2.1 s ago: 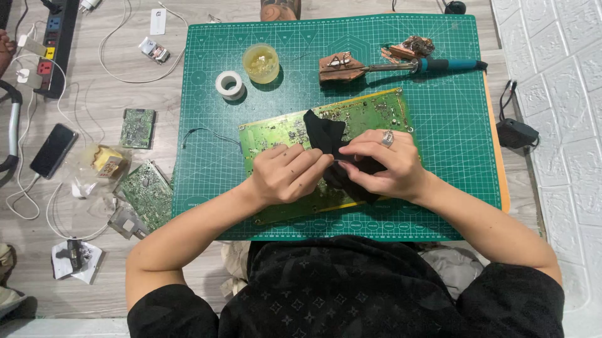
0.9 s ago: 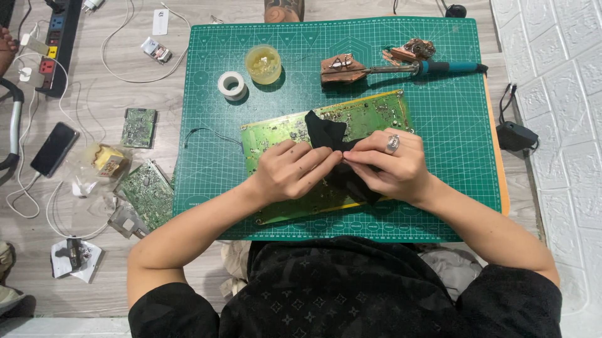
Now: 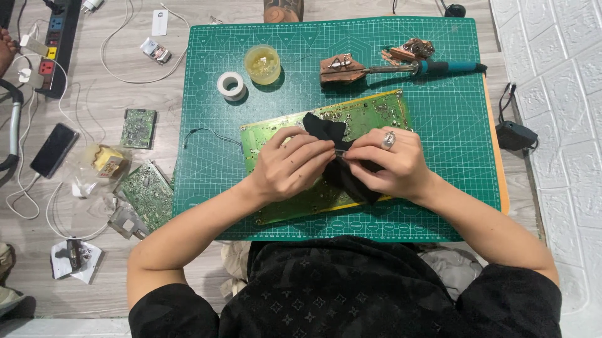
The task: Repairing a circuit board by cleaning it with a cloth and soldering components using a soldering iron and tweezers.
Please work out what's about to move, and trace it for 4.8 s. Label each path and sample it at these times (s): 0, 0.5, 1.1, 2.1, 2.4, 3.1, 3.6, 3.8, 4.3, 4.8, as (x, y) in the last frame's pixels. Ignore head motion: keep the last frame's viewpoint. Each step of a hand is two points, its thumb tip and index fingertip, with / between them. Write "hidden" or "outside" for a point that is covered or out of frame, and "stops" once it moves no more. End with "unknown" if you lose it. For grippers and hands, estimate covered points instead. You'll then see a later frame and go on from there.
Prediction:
left hand: (330, 151)/(333, 151) (343, 162)/(338, 135) (325, 150)/(332, 148) (332, 154)/(337, 149) (331, 158)/(335, 156) (336, 155)/(336, 154) (338, 153)/(337, 149) (332, 152)/(333, 145) (327, 151)/(327, 150) (326, 146)/(324, 143)
right hand: (349, 151)/(349, 157) (357, 151)/(361, 156) (348, 158)/(350, 149) (350, 154)/(351, 153) (348, 155)/(350, 153) (347, 155)/(347, 152) (346, 154)/(346, 152) (346, 152)/(346, 149) (345, 154)/(345, 146) (347, 150)/(345, 132)

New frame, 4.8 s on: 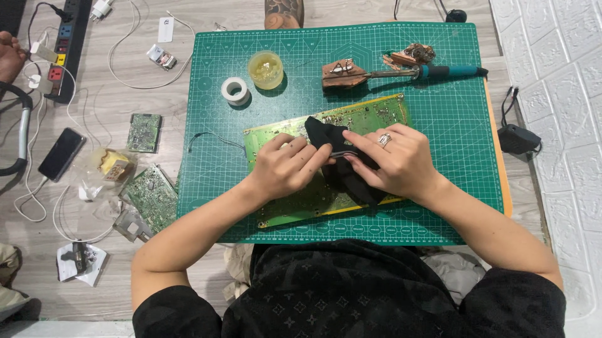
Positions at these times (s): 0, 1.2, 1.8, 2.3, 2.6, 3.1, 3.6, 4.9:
left hand: (328, 150)/(326, 146) (325, 155)/(328, 150) (327, 156)/(326, 154) (324, 157)/(327, 152) (325, 155)/(331, 150) (326, 154)/(340, 148) (327, 156)/(335, 151) (319, 160)/(335, 154)
right hand: (349, 154)/(347, 136) (349, 159)/(344, 142) (350, 155)/(349, 141) (352, 153)/(349, 153) (352, 154)/(353, 158) (355, 153)/(351, 147) (353, 155)/(352, 156) (357, 155)/(356, 164)

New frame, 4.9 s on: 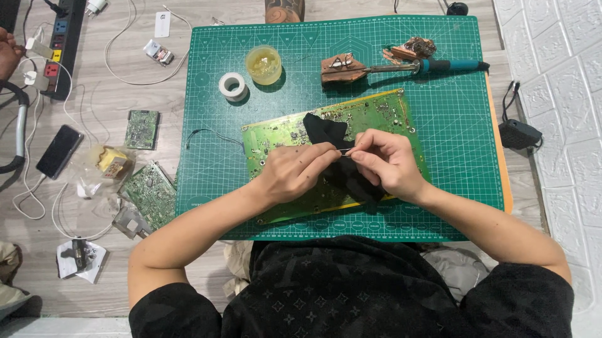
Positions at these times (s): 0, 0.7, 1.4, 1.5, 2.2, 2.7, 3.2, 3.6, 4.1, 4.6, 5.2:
short thin grey wire: (346, 152) (347, 153) (353, 164) (352, 158) (336, 135) (339, 153) (348, 178) (343, 156) stops
left hand: (317, 158)/(334, 151) (331, 154)/(339, 154) (336, 164)/(346, 166) (330, 155)/(348, 158) (315, 141)/(325, 136) (325, 159)/(337, 146) (335, 183)/(346, 172) (332, 158)/(339, 149) (327, 155)/(340, 144) (329, 157)/(340, 153) (336, 155)/(334, 155)
right hand: (356, 151)/(355, 161) (352, 152)/(355, 147) (356, 158)/(360, 161) (353, 151)/(356, 152) (361, 136)/(359, 129) (348, 151)/(348, 151) (355, 181)/(361, 185) (348, 158)/(351, 149) (350, 156)/(350, 158) (349, 159)/(347, 159) (348, 158)/(342, 164)

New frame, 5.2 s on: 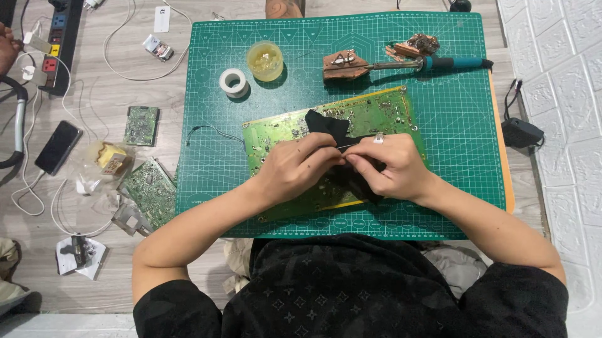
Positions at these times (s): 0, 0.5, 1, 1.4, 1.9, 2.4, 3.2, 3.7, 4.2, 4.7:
left hand: (338, 151)/(337, 151) (335, 154)/(342, 150) (335, 147)/(333, 150) (334, 152)/(332, 155) (333, 146)/(333, 151) (336, 147)/(336, 153) (331, 149)/(333, 149) (321, 146)/(326, 153) stops
right hand: (350, 154)/(344, 160) (350, 154)/(346, 158) (353, 161)/(346, 162) (349, 162)/(347, 172) (351, 159)/(343, 172) (350, 163)/(340, 175) (351, 166)/(375, 174) (353, 150)/(359, 149) (350, 151)/(353, 148) (351, 151)/(348, 144)

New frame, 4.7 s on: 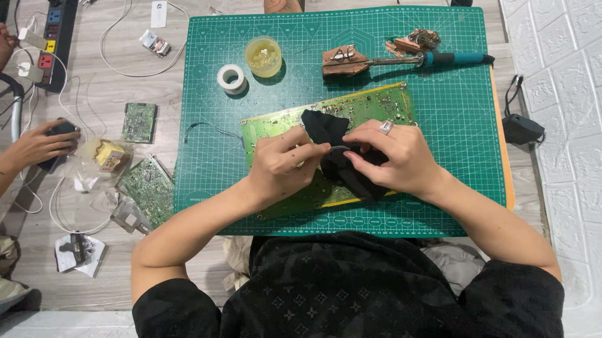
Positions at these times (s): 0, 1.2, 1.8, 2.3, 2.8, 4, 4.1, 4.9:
short thin grey wire: (340, 147) (345, 159) (343, 170) (343, 182) (342, 182) (340, 151) (340, 151) (339, 143)
left hand: (320, 140)/(328, 150) (338, 161)/(343, 157) (339, 168)/(342, 168) (339, 175)/(339, 175) (337, 178)/(338, 178) (328, 147)/(337, 150) (328, 148)/(337, 150) (329, 142)/(333, 139)
right hand: (350, 149)/(348, 143) (353, 152)/(353, 156) (349, 168)/(352, 171) (346, 175)/(357, 180) (346, 181)/(355, 183) (350, 152)/(349, 148) (349, 153)/(349, 149) (351, 143)/(352, 143)

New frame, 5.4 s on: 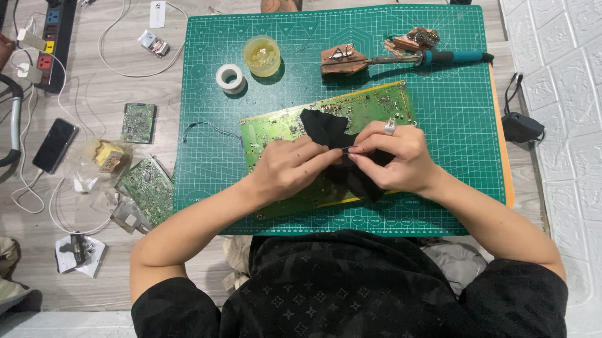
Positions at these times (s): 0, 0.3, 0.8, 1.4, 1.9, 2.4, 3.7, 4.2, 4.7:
short thin grey wire: (345, 150) (345, 150) (343, 146) (339, 145) (340, 153) (345, 165) (345, 150) (344, 149) (341, 142)
left hand: (334, 151)/(341, 150) (330, 154)/(339, 153) (329, 148)/(341, 145) (322, 141)/(327, 142) (327, 149)/(334, 150) (339, 159)/(338, 166) (333, 150)/(332, 144) (331, 150)/(335, 142) (327, 146)/(333, 136)
right hand: (353, 151)/(358, 156) (353, 149)/(358, 157) (353, 145)/(355, 149) (349, 148)/(345, 139) (349, 148)/(349, 150) (352, 164)/(356, 170) (350, 151)/(350, 139) (342, 155)/(340, 144) (347, 148)/(334, 126)

